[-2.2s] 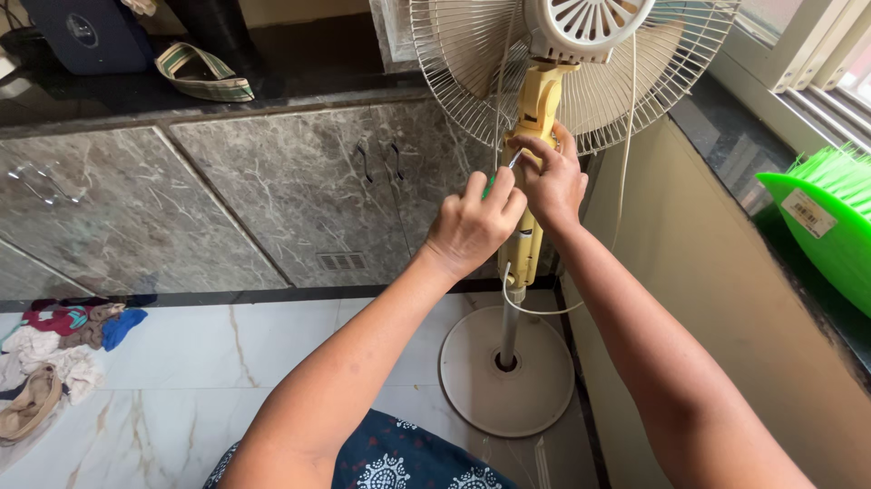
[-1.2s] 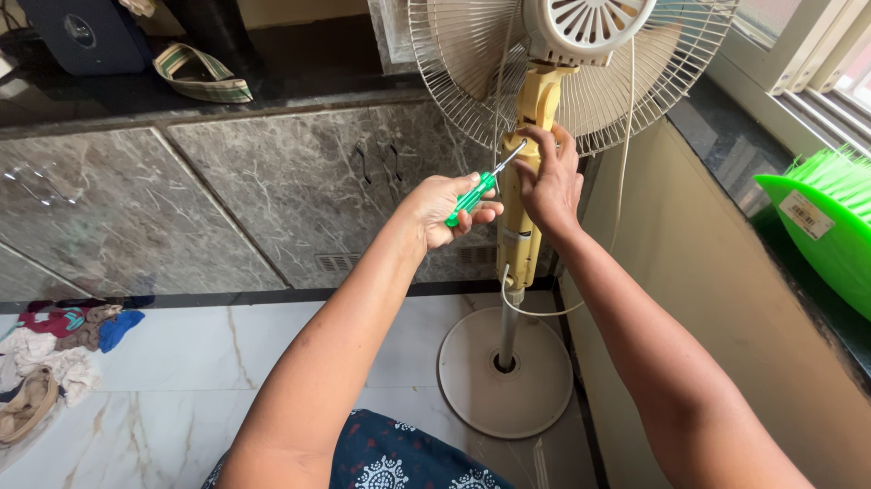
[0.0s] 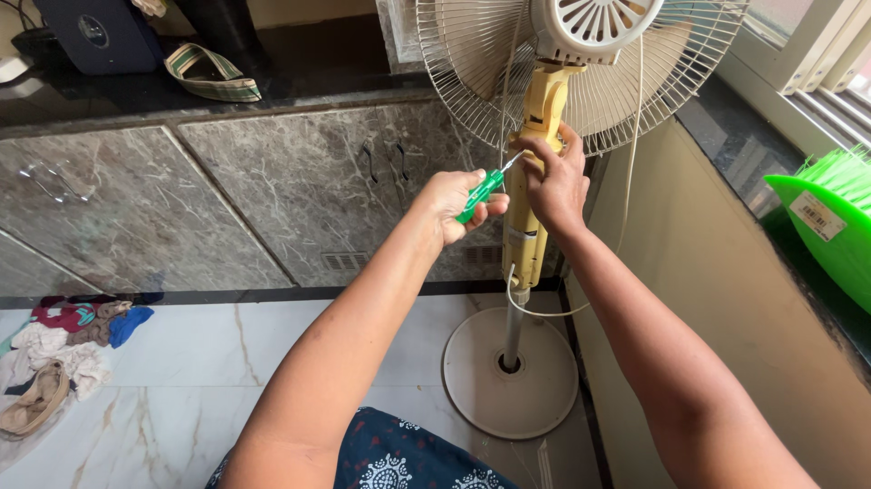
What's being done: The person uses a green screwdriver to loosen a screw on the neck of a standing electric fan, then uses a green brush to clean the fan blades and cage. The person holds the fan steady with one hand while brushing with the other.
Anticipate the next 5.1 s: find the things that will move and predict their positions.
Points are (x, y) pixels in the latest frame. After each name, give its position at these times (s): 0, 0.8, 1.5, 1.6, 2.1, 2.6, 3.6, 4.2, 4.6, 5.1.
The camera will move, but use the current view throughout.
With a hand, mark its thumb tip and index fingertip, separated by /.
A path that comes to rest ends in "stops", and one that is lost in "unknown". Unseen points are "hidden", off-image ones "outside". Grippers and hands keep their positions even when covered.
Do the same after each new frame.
green-handled screwdriver: (491, 183) (505, 175) (499, 177) (500, 176) (500, 176) (496, 186) (506, 176) (508, 169) (498, 181) (498, 181)
left hand: (477, 172)/(493, 184) (487, 207)/(497, 173) (510, 188)/(493, 169) (500, 192)/(489, 173) (498, 176)/(488, 160) (484, 190)/(494, 192) (505, 189)/(504, 170) (505, 185)/(496, 178) (493, 180)/(485, 196) (491, 179)/(482, 203)
right hand: (525, 165)/(520, 147) (527, 165)/(565, 128) (523, 166)/(562, 131) (524, 166)/(562, 132) (525, 167)/(562, 132) (527, 169)/(576, 122) (523, 169)/(567, 132) stops

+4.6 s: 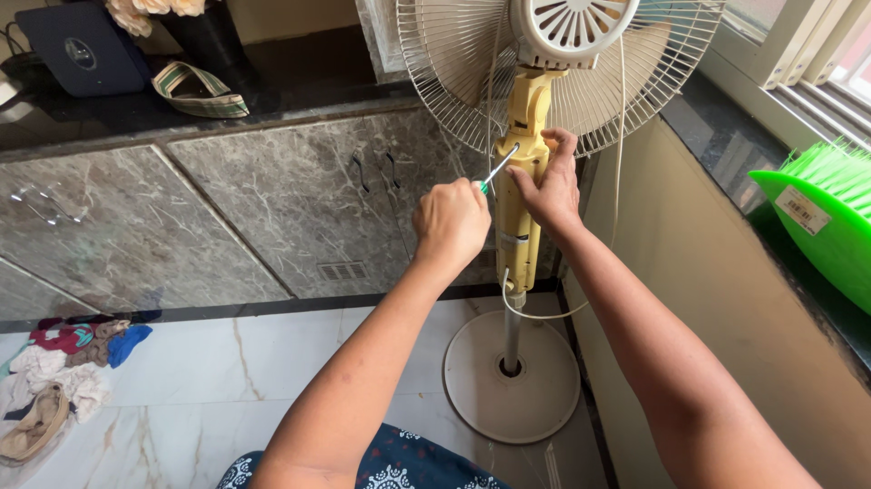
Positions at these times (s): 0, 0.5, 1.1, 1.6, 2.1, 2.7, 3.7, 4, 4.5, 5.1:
green-handled screwdriver: (483, 186) (484, 186) (483, 180) (483, 189) (486, 190) (487, 193) (500, 174) (493, 194) (487, 195) (505, 176)
left hand: (478, 185)/(471, 202) (477, 185)/(469, 209) (485, 184)/(472, 190) (477, 183)/(471, 203) (478, 180)/(481, 189) (478, 186)/(485, 206) (491, 198)/(497, 171) (503, 202)/(492, 165) (478, 194)/(497, 208) (498, 204)/(499, 175)
right hand: (511, 171)/(551, 134) (511, 172)/(550, 135) (510, 172)/(550, 135) (509, 170)/(549, 132) (514, 170)/(553, 134) (516, 175)/(553, 137) (512, 175)/(540, 130) (517, 174)/(504, 151) (516, 173)/(555, 133) (517, 184)/(510, 152)

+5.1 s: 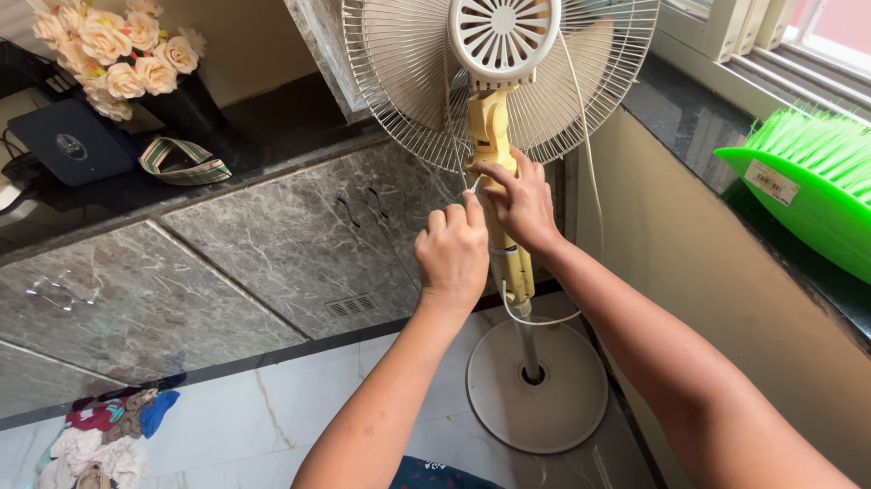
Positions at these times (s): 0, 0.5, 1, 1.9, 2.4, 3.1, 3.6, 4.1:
green-handled screwdriver: (471, 193) (463, 216) (457, 201) (467, 187) (463, 209) (456, 184) (447, 206) (466, 195)
left hand: (469, 221)/(465, 193) (449, 222)/(478, 227) (450, 212)/(439, 195) (463, 210)/(457, 198) (474, 211)/(461, 188) (440, 203)/(437, 177) (434, 209)/(443, 193) (454, 223)/(448, 194)
right hand: (490, 196)/(475, 168) (488, 195)/(472, 168) (486, 189)/(509, 142) (482, 189)/(512, 136) (487, 192)/(473, 163) (484, 188)/(511, 142) stops

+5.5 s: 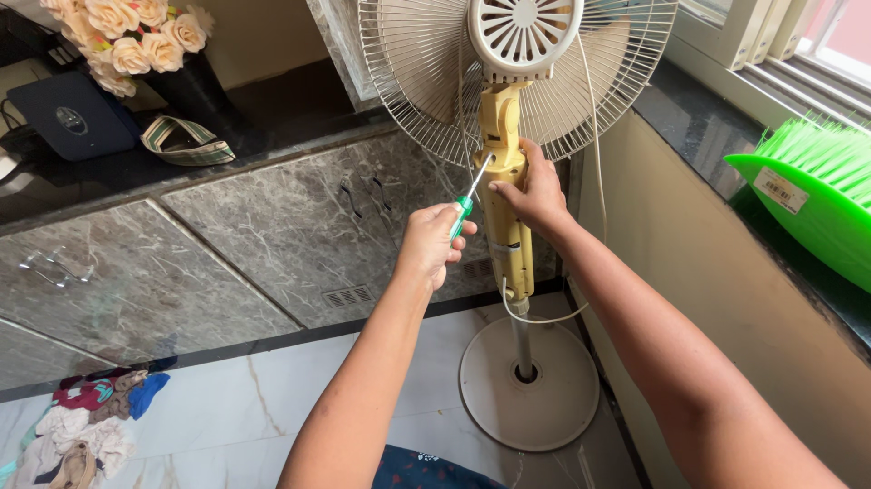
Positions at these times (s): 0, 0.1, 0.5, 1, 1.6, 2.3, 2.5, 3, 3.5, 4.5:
green-handled screwdriver: (464, 205) (460, 207) (464, 211) (457, 195) (477, 188) (462, 203) (456, 201) (461, 198) (456, 205) (465, 208)
left hand: (457, 207)/(468, 211) (455, 208)/(464, 211) (459, 213)/(470, 217) (458, 196)/(455, 190) (471, 209)/(469, 184) (455, 200)/(471, 215) (452, 201)/(461, 214) (457, 213)/(452, 187) (443, 199)/(460, 207) (449, 206)/(470, 219)
right hand: (493, 188)/(521, 138) (494, 189)/(521, 138) (493, 189)/(521, 138) (492, 187)/(517, 137) (495, 193)/(480, 158) (496, 186)/(530, 136) (495, 188)/(522, 140) (493, 190)/(523, 135) (493, 189)/(513, 144) (495, 190)/(514, 145)

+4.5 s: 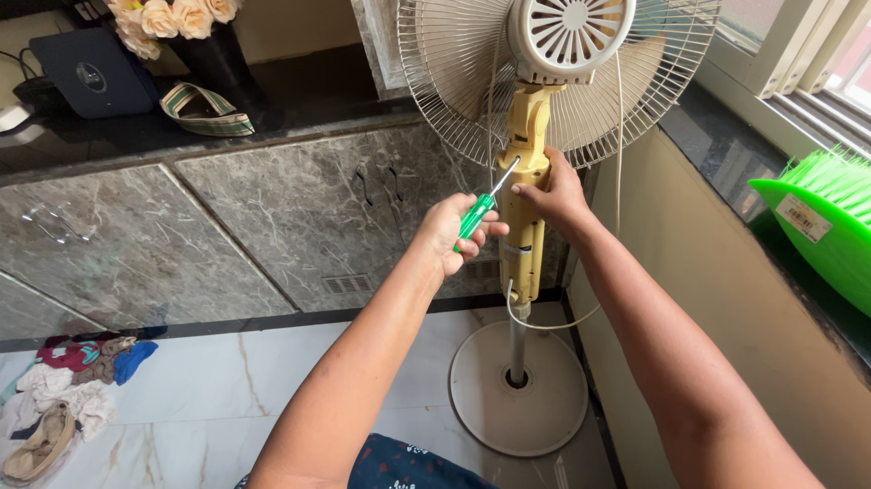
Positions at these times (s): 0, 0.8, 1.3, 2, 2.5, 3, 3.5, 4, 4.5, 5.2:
green-handled screwdriver: (485, 204) (487, 199) (486, 201) (493, 196) (497, 203) (502, 183) (497, 181) (489, 201) (481, 194) (487, 200)
left hand: (469, 201)/(489, 215) (488, 204)/(490, 204) (484, 200)/(493, 217) (483, 217)/(473, 187) (496, 198)/(509, 198) (490, 208)/(492, 176) (487, 212)/(488, 176) (484, 204)/(502, 219) (479, 207)/(467, 207) (470, 191)/(486, 198)
right hand: (515, 189)/(538, 147) (517, 189)/(541, 145) (515, 192)/(539, 147) (517, 190)/(542, 146) (517, 189)/(545, 145) (513, 188)/(540, 142) (519, 189)/(504, 154) (522, 193)/(516, 149) (518, 187)/(545, 154) (520, 194)/(518, 156)

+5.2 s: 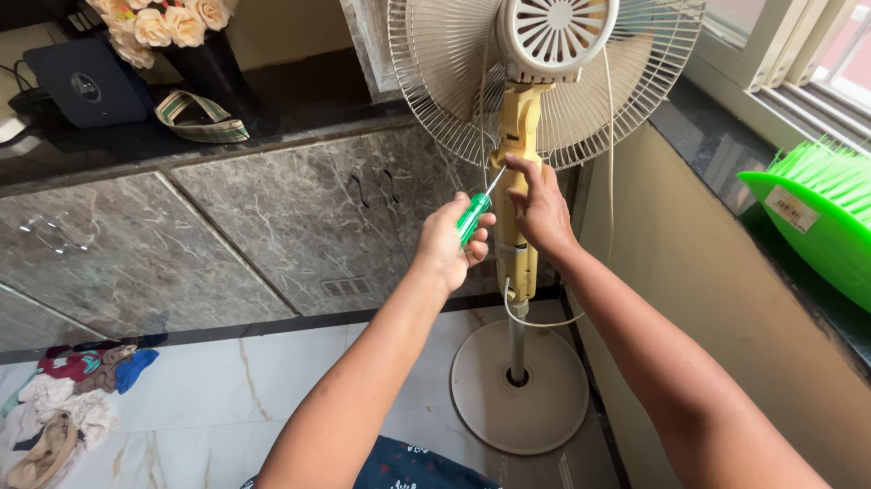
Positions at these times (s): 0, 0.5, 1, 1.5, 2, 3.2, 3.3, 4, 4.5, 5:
green-handled screwdriver: (480, 202) (482, 203) (481, 199) (480, 201) (479, 198) (496, 182) (490, 200) (482, 178) (479, 207) (509, 222)
left hand: (463, 194)/(479, 201) (476, 205)/(488, 212) (475, 221)/(468, 188) (472, 206)/(484, 218) (462, 219)/(461, 185) (491, 207)/(497, 177) (503, 215)/(491, 172) (480, 183)/(476, 186) (475, 221)/(472, 202) (504, 222)/(516, 214)
right hand: (514, 195)/(510, 158) (512, 192)/(536, 161) (512, 198)/(512, 148) (510, 195)/(511, 147) (510, 191)/(538, 157) (511, 193)/(537, 170) (511, 192)/(536, 168) (509, 190)/(537, 169) (513, 190)/(538, 163) (514, 190)/(531, 164)

